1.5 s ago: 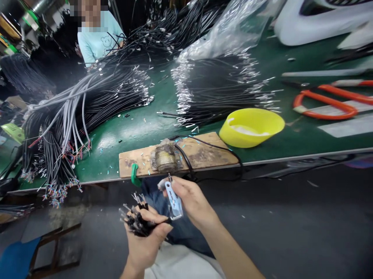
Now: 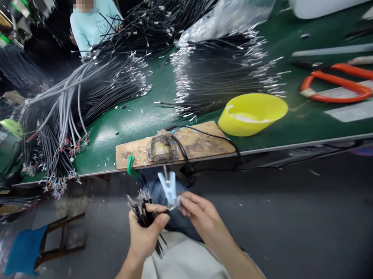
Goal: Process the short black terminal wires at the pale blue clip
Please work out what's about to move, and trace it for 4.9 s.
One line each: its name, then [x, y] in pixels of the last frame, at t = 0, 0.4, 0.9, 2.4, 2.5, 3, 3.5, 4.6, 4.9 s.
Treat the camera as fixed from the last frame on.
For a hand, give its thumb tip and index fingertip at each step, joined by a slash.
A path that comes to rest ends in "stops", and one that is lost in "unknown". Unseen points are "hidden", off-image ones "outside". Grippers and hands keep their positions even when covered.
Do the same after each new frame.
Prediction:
bundle of short black terminal wires: [145, 217] [151, 229] [149, 228] [152, 229] [151, 230] [148, 236] [149, 229] [143, 217] [148, 224]
left hand: [167, 215]/[167, 212] [166, 218]/[167, 210] [166, 220]/[164, 220] [165, 224]/[168, 231] [165, 228]/[169, 237] [170, 241]/[171, 243] [169, 227]/[174, 235] [169, 216]/[171, 219] [172, 225]/[172, 227]
right hand: [179, 196]/[182, 211] [165, 215]/[168, 215] [169, 211]/[171, 225] [174, 219]/[175, 228] [179, 224]/[175, 230] [173, 208]/[175, 217] [183, 228]/[178, 232] [177, 174]/[169, 183] [182, 207]/[182, 219]

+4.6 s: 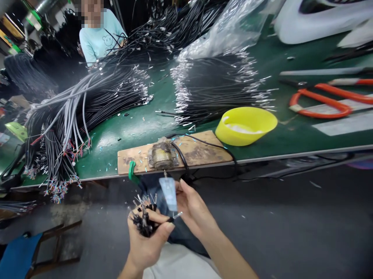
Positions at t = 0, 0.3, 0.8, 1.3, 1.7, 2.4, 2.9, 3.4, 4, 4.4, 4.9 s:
bundle of short black terminal wires: [144, 222] [148, 231] [157, 236] [159, 252] [157, 247] [146, 234] [149, 233] [150, 233] [162, 244] [158, 239] [150, 234]
left hand: [170, 223]/[171, 226] [173, 232]/[173, 235] [168, 227]/[171, 220] [166, 247]/[171, 245] [170, 240]/[169, 253] [156, 223]/[157, 226] [161, 225]/[159, 231] [160, 221]/[164, 236] [171, 240]/[177, 251] [167, 230]/[173, 239] [160, 223]/[166, 235]
right hand: [178, 180]/[170, 189] [183, 213]/[183, 226] [176, 211]/[177, 218] [163, 220]/[177, 236] [160, 234]/[163, 236] [162, 216]/[165, 230] [163, 213]/[166, 228] [168, 210]/[168, 218] [164, 212]/[177, 229] [165, 213]/[178, 231] [171, 215]/[166, 225]

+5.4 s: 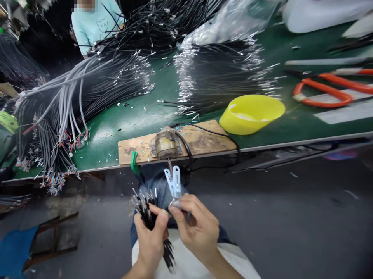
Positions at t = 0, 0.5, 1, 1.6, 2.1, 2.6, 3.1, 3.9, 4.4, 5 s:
bundle of short black terminal wires: [150, 220] [148, 211] [140, 208] [148, 208] [148, 207] [147, 213] [157, 231] [155, 221] [153, 211] [152, 212]
left hand: [162, 210]/[167, 220] [162, 207]/[167, 218] [167, 210]/[165, 212] [176, 206]/[175, 213] [176, 206]/[174, 213] [168, 212]/[170, 214] [171, 224]/[167, 212] [165, 208]/[162, 221] [165, 203]/[169, 219] [177, 211]/[182, 223]
right hand: [172, 205]/[174, 217] [177, 210]/[172, 214] [173, 164]/[165, 180] [166, 165]/[172, 179] [176, 163]/[171, 180] [178, 187]/[185, 204] [165, 209]/[167, 207] [170, 205]/[175, 220] [172, 201]/[172, 208] [174, 206]/[176, 211]

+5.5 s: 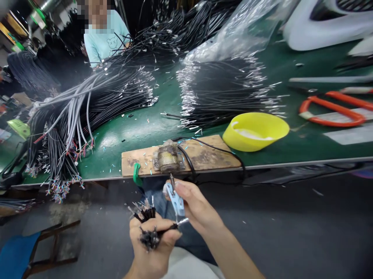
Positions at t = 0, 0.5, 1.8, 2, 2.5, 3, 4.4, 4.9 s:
bundle of short black terminal wires: [150, 232] [155, 230] [164, 234] [157, 233] [155, 235] [157, 240] [155, 237] [156, 232]
left hand: [180, 228]/[182, 231] [183, 225]/[183, 230] [176, 235]/[172, 239] [171, 226]/[167, 232] [171, 224]/[167, 237] [172, 227]/[169, 237] [166, 223]/[169, 234] [168, 225]/[169, 236]
right hand: [172, 182]/[168, 194] [176, 179]/[174, 193] [172, 220]/[173, 234] [174, 216]/[176, 232] [176, 220]/[177, 234] [174, 219]/[177, 234] [176, 220]/[173, 233] [173, 220]/[174, 227]

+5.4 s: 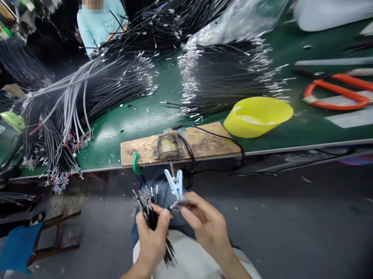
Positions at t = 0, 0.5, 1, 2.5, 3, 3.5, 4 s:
bundle of short black terminal wires: [152, 219] [158, 225] [148, 220] [146, 216] [150, 219] [142, 220] [152, 223]
left hand: [165, 210]/[166, 218] [183, 240]/[174, 243] [166, 217]/[167, 226] [156, 209]/[160, 221] [171, 218]/[167, 224] [166, 222]/[162, 222] [165, 219]/[167, 228]
right hand: [176, 205]/[176, 211] [173, 225]/[184, 228] [174, 207]/[165, 204] [170, 213]/[170, 221] [176, 204]/[172, 208] [186, 197]/[179, 208] [174, 220]/[174, 226]

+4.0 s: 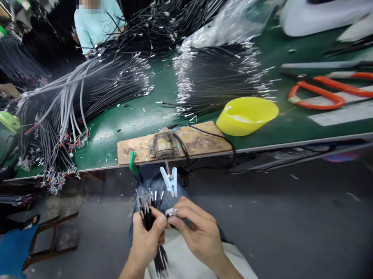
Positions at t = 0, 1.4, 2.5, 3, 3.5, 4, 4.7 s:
bundle of short black terminal wires: [149, 220] [146, 212] [156, 219] [158, 216] [148, 205] [145, 213] [147, 217]
left hand: [161, 215]/[164, 224] [172, 213]/[171, 215] [166, 212]/[167, 218] [176, 215]/[173, 224] [167, 201]/[163, 207] [161, 207]/[157, 216] [163, 212]/[163, 222]
right hand: [170, 216]/[170, 222] [180, 167]/[171, 179] [175, 207]/[173, 217] [181, 206]/[174, 212] [168, 200]/[167, 199] [166, 209]/[165, 207] [171, 206]/[169, 212]

